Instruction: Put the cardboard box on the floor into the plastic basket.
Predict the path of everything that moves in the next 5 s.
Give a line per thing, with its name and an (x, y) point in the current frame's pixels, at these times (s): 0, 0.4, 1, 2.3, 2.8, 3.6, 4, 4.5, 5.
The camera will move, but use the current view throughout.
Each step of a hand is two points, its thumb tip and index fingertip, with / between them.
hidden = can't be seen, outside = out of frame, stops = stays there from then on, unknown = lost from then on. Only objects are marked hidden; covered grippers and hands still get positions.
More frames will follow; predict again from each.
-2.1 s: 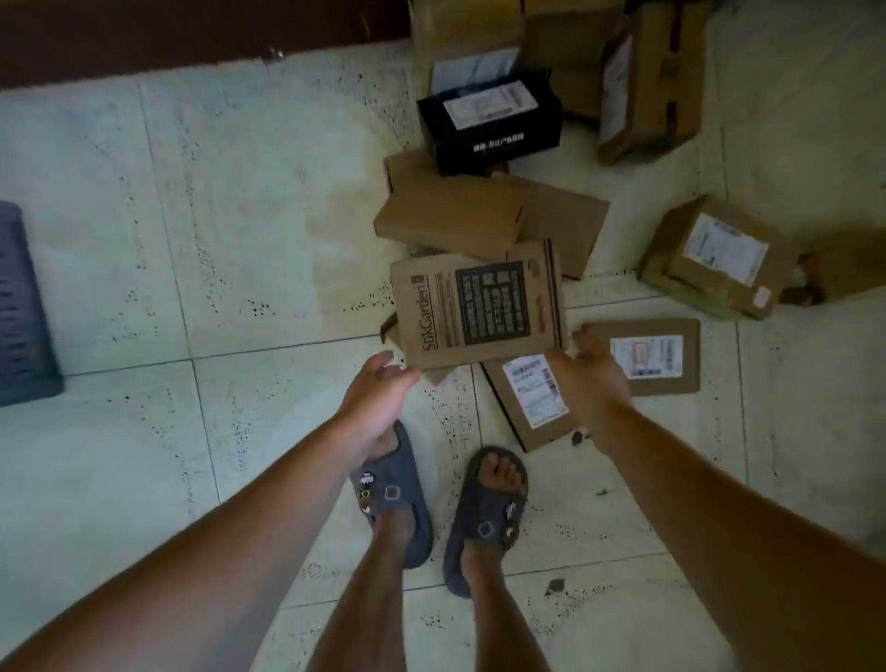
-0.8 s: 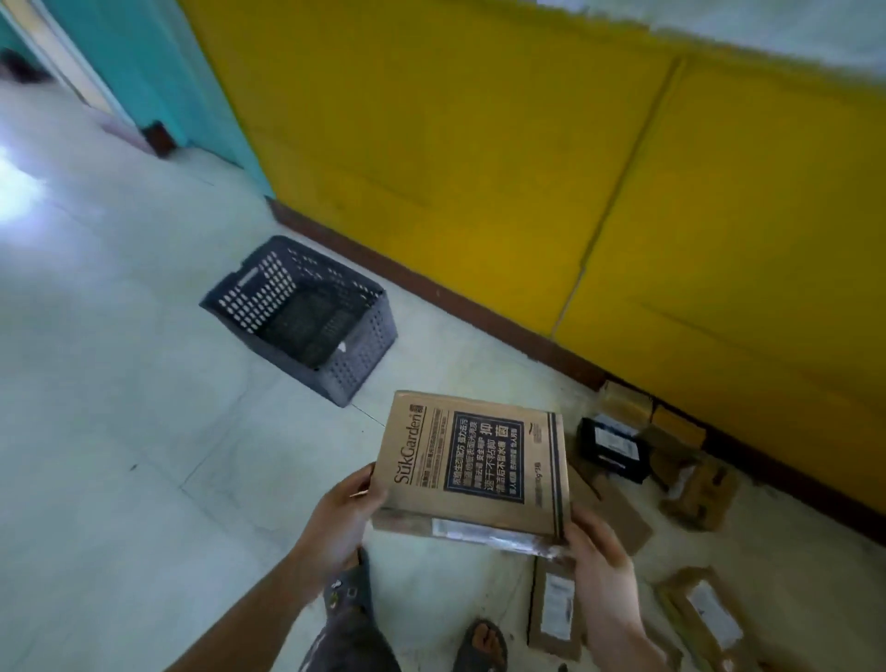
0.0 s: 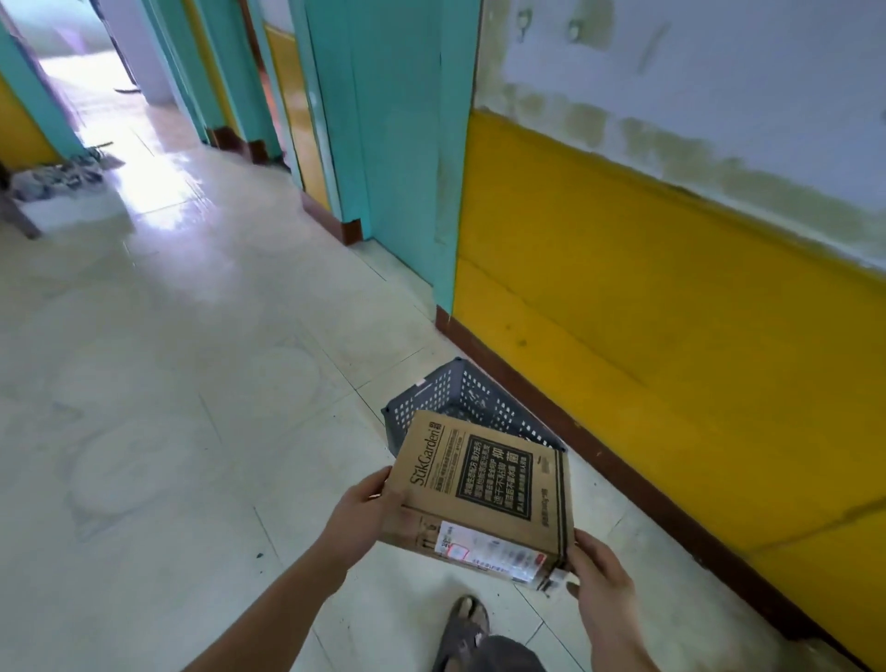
brown SukGarden cardboard box: (480, 488) (466, 398) (460, 385) (464, 428) stops
left hand: (405, 485)/(420, 470) (416, 373)/(425, 364) (427, 336)/(433, 340) (443, 407)/(445, 407) (473, 377)/(477, 382) (614, 447)/(620, 461) (781, 655)/outside outside outside
right hand: (571, 540)/(564, 530) (532, 406)/(527, 400) (488, 385)/(486, 376) (469, 446)/(472, 442) (516, 430)/(510, 426) (645, 567)/(649, 569) outside outside outside

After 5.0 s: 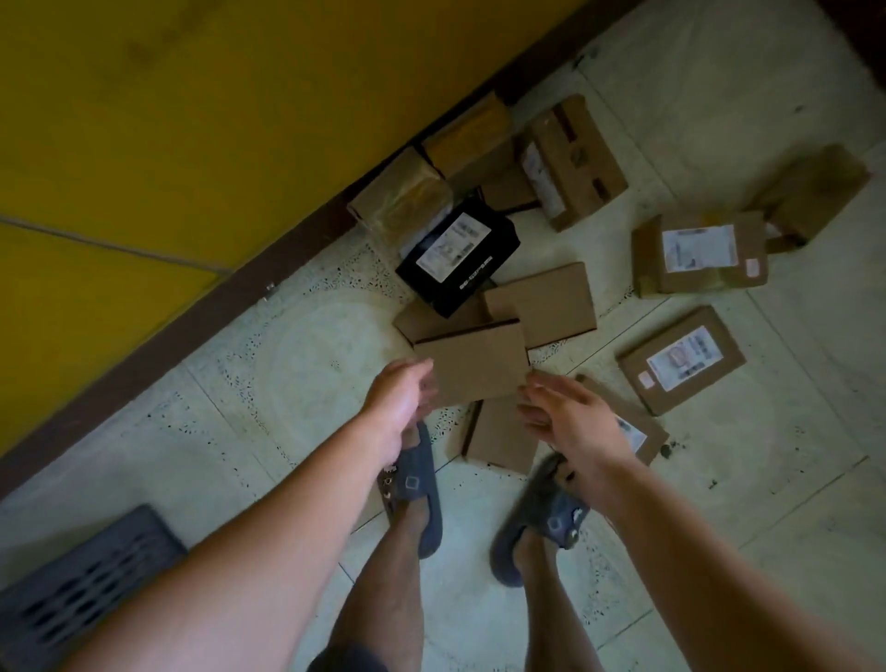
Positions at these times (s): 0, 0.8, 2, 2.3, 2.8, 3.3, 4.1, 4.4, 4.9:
black box with white label: (457, 255) (454, 278) hidden hidden hidden outside outside outside outside
left hand: (431, 363)/(432, 362) (427, 298)/(435, 312) unknown
right hand: (532, 392)/(522, 375) (515, 386)/(508, 378) unknown

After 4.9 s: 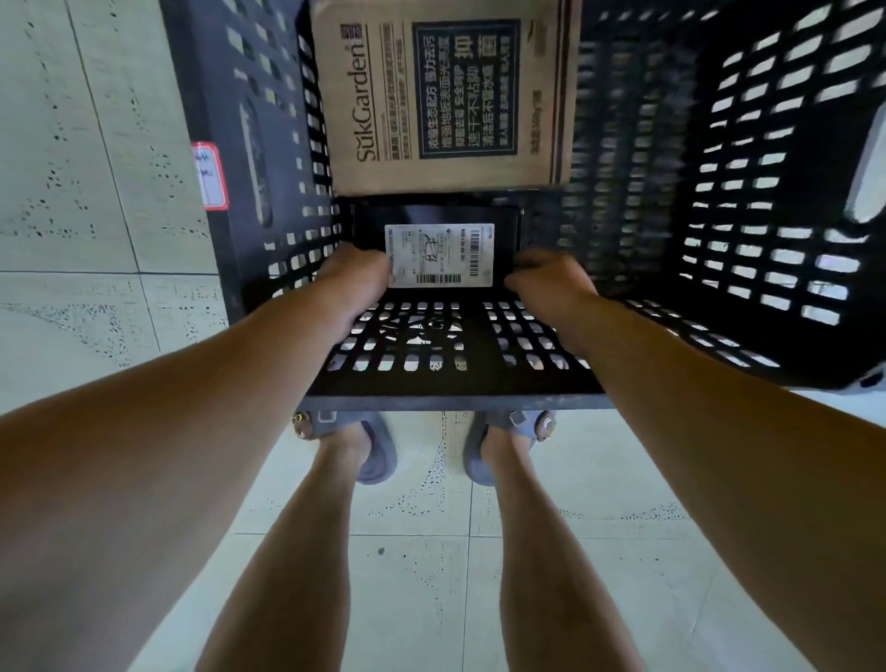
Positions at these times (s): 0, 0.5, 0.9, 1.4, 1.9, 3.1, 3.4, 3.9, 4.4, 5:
left hand: (382, 264)/(389, 261) (435, 314)/(493, 292) unknown
right hand: (512, 283)/(499, 262) outside unknown

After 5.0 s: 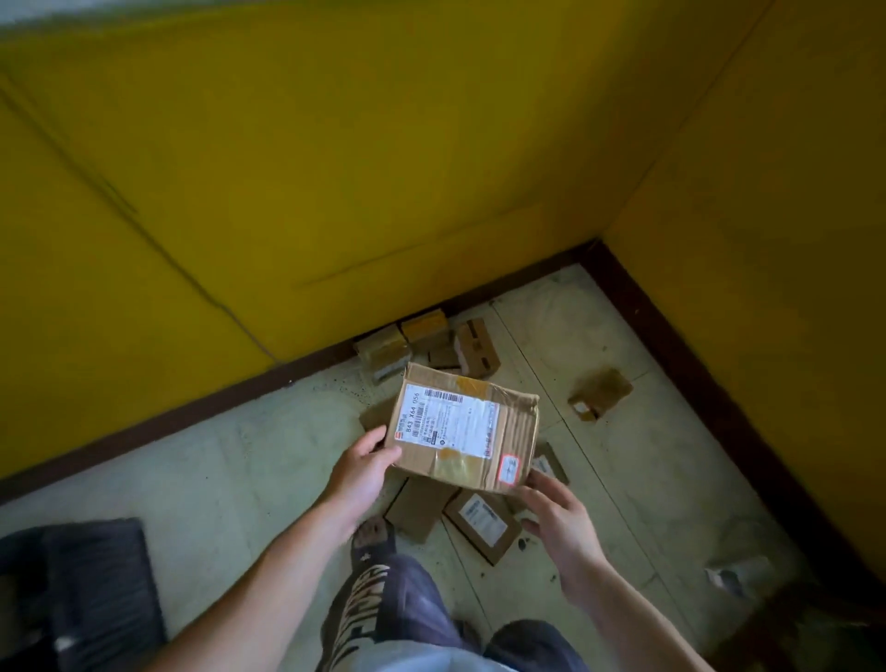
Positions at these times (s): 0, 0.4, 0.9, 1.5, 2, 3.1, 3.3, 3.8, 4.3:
yellow-taped cardboard box with white label and red sticker: (461, 428) (310, 610) outside outside outside (48, 612) (45, 607) (17, 613) (4, 629)
left hand: (398, 447)/(391, 423) outside outside outside outside outside outside outside outside
right hand: (514, 485)/(511, 466) (410, 653)/(394, 633) outside outside outside (29, 633)/(40, 636) (36, 626)/(34, 636) (32, 633)/(23, 642) (5, 659)/outside

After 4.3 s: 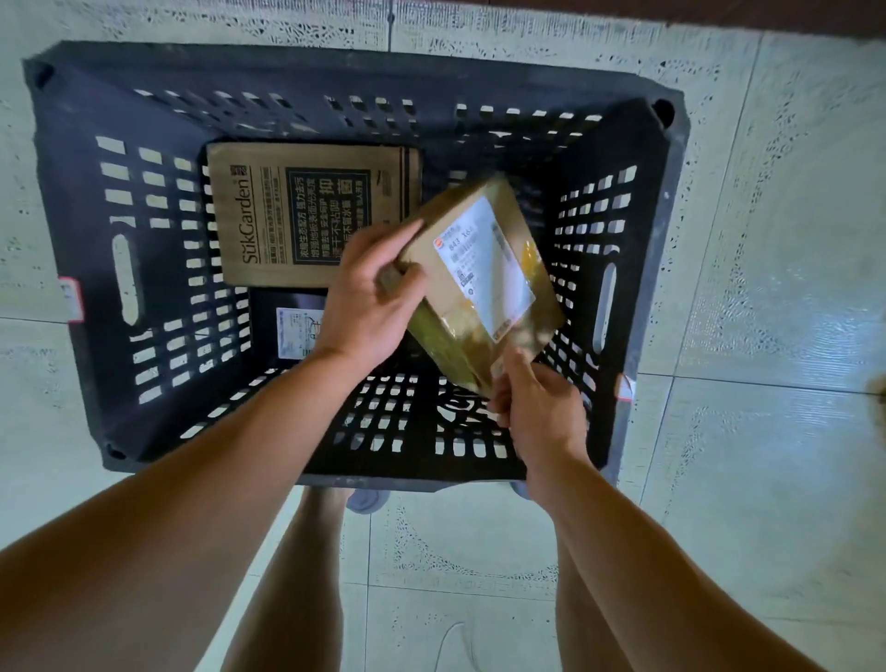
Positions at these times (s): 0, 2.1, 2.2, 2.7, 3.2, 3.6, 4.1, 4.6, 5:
yellow-taped cardboard box with white label and red sticker: (480, 278) (512, 253) stops

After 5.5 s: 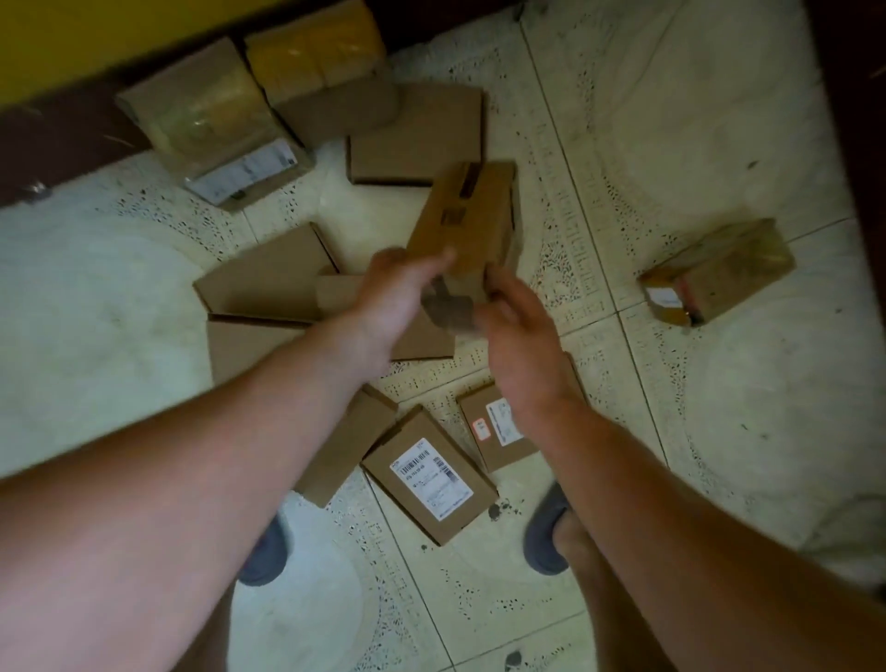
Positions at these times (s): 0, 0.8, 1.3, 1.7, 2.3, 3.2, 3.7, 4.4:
cardboard box printed with bottles: (467, 238) outside hidden hidden hidden hidden outside outside

